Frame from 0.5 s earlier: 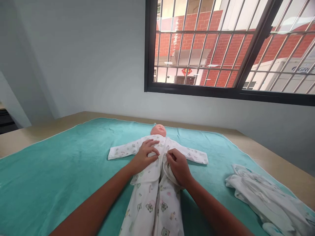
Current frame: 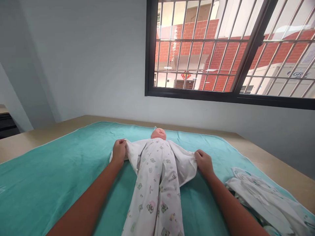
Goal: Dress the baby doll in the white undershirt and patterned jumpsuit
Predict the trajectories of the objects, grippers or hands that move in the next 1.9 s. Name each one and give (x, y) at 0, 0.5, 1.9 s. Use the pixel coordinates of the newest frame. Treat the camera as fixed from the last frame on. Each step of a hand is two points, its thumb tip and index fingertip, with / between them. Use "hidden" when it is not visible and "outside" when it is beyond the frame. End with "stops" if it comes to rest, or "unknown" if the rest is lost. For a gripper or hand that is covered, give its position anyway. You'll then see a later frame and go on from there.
white patterned baby shirt: (135, 152) (136, 152) (143, 158)
baby doll in patterned jumpsuit: (157, 174) (157, 174) (153, 163)
right hand: (197, 154)/(197, 159) (199, 154)/(198, 152) (156, 141)/(158, 135)

